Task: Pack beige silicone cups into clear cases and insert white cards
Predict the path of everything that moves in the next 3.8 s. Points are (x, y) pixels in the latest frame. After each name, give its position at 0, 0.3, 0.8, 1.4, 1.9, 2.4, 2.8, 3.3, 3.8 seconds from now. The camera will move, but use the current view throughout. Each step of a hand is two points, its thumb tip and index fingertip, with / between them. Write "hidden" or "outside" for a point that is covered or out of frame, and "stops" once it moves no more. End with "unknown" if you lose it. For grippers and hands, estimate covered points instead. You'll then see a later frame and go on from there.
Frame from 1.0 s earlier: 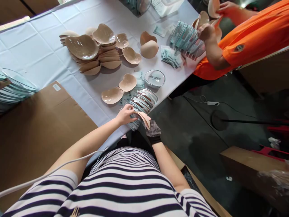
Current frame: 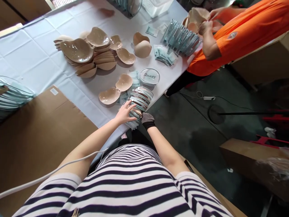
beige silicone cup pair: (116, 89) (116, 89) (116, 89) (116, 89) (116, 89) (116, 89) (116, 89) (111, 95) (127, 128)
left hand: (135, 119)/(135, 105) (135, 118)/(134, 112) (135, 116)/(137, 111) (136, 116)/(137, 112) (135, 116)/(135, 112) (135, 115)/(136, 106) (123, 103)/(123, 99) (114, 100)/(109, 93) (124, 122)/(128, 119)

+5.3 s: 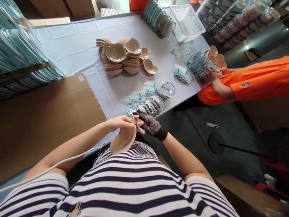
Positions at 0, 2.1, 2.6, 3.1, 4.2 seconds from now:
beige silicone cup pair: (125, 136) (148, 126) (115, 124) (107, 119) (141, 110)
white card packet: hidden hidden (131, 100) (124, 99) (140, 121)
right hand: (135, 122)/(131, 116) (145, 124)/(148, 123) (131, 105)/(129, 99) (127, 97)/(127, 97) (142, 114)/(141, 109)

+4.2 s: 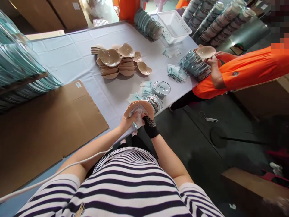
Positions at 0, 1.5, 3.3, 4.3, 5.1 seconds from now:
beige silicone cup pair: (139, 109) (141, 124) hidden hidden hidden
left hand: (138, 112)/(135, 105) (138, 125)/(138, 111) (138, 123)/(141, 120) (139, 118)/(138, 119) (135, 121)/(138, 113)
right hand: (141, 113)/(139, 109) (144, 127)/(145, 124) (141, 127)/(140, 125) (140, 123)/(141, 119) (142, 114)/(139, 112)

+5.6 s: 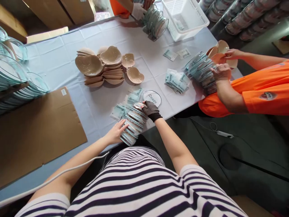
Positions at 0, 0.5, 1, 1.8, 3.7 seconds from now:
row of clear oval cases: (135, 124) (137, 122) (142, 119) (145, 118) (143, 121)
clear oval case with logo: (152, 99) (150, 95) (146, 95) (150, 94) hidden
left hand: (126, 138)/(129, 124) (123, 120)/(121, 113) (141, 112)/(135, 103) (147, 94)/(148, 93) (149, 99)/(149, 99)
right hand: (142, 105)/(144, 101) (152, 101)/(153, 95) (148, 94)/(150, 92) (157, 92)/(155, 93) (151, 107)/(149, 105)

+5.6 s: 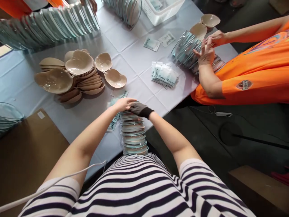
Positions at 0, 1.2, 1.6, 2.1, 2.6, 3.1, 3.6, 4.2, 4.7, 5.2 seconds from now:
left hand: (135, 104)/(136, 101) (131, 106)/(135, 102) (130, 118)/(133, 104) (139, 128)/(140, 107) (140, 127)/(142, 109) (142, 118)/(141, 109) (137, 118)/(139, 111) (134, 113)/(135, 102) (135, 113)/(136, 102) (133, 116)/(133, 105)
right hand: (132, 105)/(133, 110) (128, 115)/(129, 116) (144, 128)/(141, 127) (144, 129)/(145, 131) (146, 128)/(148, 131) (141, 129)/(141, 129) (138, 128)/(138, 129) (141, 131)/(141, 129) (127, 130)/(128, 131) (142, 128)/(141, 129)

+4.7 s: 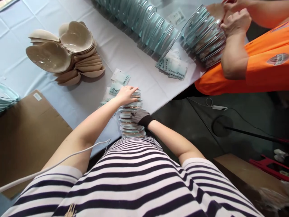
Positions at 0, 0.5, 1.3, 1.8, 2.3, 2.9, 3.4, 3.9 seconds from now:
row of clear oval cases: (131, 113) (129, 113) (131, 113) (130, 111) (127, 110) (125, 110) (126, 107) (125, 104)
left hand: (137, 99)/(138, 87) (135, 101)/(135, 91) (136, 100)/(136, 90) (131, 136)/(131, 121) (135, 135)/(128, 122) (133, 132)/(129, 123) (131, 135)/(131, 128) (126, 130)/(128, 126)
right hand: (129, 115)/(129, 117) (143, 115)/(142, 116) unknown

